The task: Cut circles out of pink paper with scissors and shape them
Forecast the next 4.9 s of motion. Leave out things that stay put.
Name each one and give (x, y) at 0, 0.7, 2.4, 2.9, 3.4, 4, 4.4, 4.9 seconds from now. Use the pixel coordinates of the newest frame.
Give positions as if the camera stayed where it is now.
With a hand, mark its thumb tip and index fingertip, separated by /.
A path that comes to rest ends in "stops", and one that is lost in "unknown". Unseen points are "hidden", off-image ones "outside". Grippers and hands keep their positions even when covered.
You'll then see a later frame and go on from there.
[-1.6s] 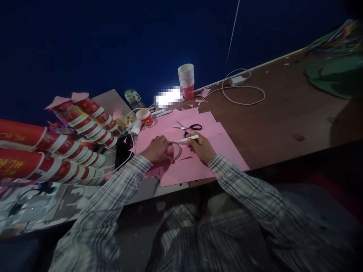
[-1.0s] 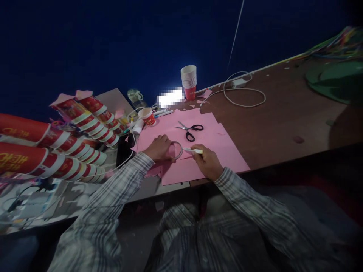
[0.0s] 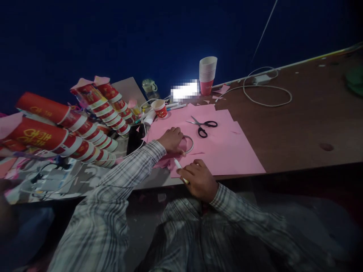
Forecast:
white pen: (180, 169) (193, 165) (164, 131) (164, 133) (189, 120) (216, 115) (215, 110) (215, 109)
metal ring: (185, 144) (185, 144) hidden hidden hidden (186, 145) (179, 124) (177, 119)
right hand: (182, 176)/(176, 172) (194, 169)/(190, 165) (162, 138)/(167, 136) (161, 136)/(166, 134) (186, 119)/(191, 123) (219, 106)/(218, 113) (221, 104)/(218, 108) (216, 112)/(214, 107)

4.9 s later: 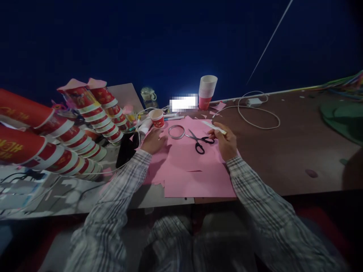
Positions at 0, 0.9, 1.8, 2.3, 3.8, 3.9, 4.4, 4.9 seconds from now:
white pen: (215, 128) (205, 130) (216, 133) (216, 127) hidden (224, 130) (229, 130) (218, 122)
black-handled scissors: (199, 141) (199, 142) (210, 136) (213, 131) hidden (215, 137) (208, 141) (210, 144)
pink paper sheet with round cutout: (189, 150) (183, 148) (183, 154) (173, 153) (183, 131) (183, 129) (181, 138) (182, 139)
left hand: (168, 137)/(166, 132) (157, 141)/(161, 143) (169, 152)/(168, 147) (156, 143)/(155, 133) (167, 143)/(165, 139) (165, 143)/(164, 139) (167, 145)/(165, 142) (168, 146)/(166, 145)
right hand: (216, 130)/(213, 125) (202, 147)/(200, 136) (212, 137)/(213, 129) (216, 133)/(219, 125) unknown

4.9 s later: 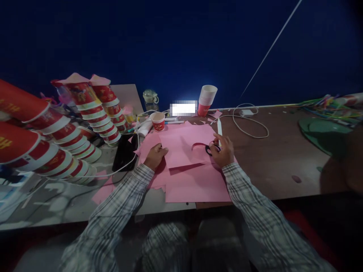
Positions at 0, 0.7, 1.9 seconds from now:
white pen: (220, 128) (186, 117) (169, 117)
pink paper sheet with round cutout: (185, 144) (180, 147) (176, 147)
right hand: (212, 144)/(212, 135) (191, 122)/(187, 116) (167, 120)/(172, 116)

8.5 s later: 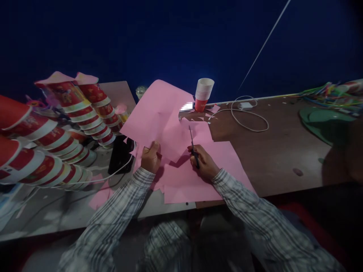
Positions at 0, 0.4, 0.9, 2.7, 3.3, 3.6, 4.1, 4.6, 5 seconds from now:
black-handled scissors: hidden (192, 148) (202, 149) (192, 154) stops
pink paper sheet with round cutout: (160, 117) (161, 119) (172, 131) hidden (175, 134) stops

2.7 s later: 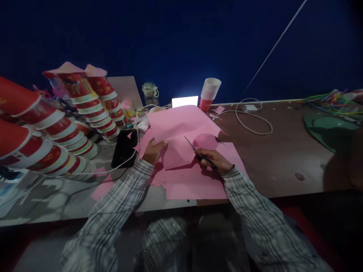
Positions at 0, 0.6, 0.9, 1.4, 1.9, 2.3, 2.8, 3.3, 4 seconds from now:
black-handled scissors: (197, 152) (196, 151) (196, 151) (196, 152) (195, 152) (194, 153) (194, 154) (192, 156) (192, 157)
right hand: (201, 162)/(198, 160) (197, 161)/(197, 160) (196, 161)/(196, 160) (196, 161)/(196, 160) (195, 162)/(196, 160) (195, 163)/(193, 160) (194, 165)/(190, 159) (193, 166)/(188, 160) (194, 166)/(188, 162)

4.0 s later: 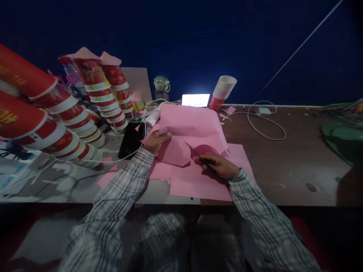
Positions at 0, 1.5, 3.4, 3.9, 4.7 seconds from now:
black-handled scissors: (199, 156) (201, 159) (226, 126) (221, 125) (200, 149)
pink paper sheet with round cutout: (191, 131) (209, 132) (193, 134) (193, 129) (185, 130)
left hand: (171, 133)/(172, 133) (169, 133)/(170, 133) (168, 129)/(174, 126) (177, 138)/(176, 137) (175, 135)/(175, 131)
right hand: (201, 165)/(194, 160) (202, 169)/(197, 164) (224, 126)/(220, 127) (214, 130)/(216, 126) (200, 157)/(195, 154)

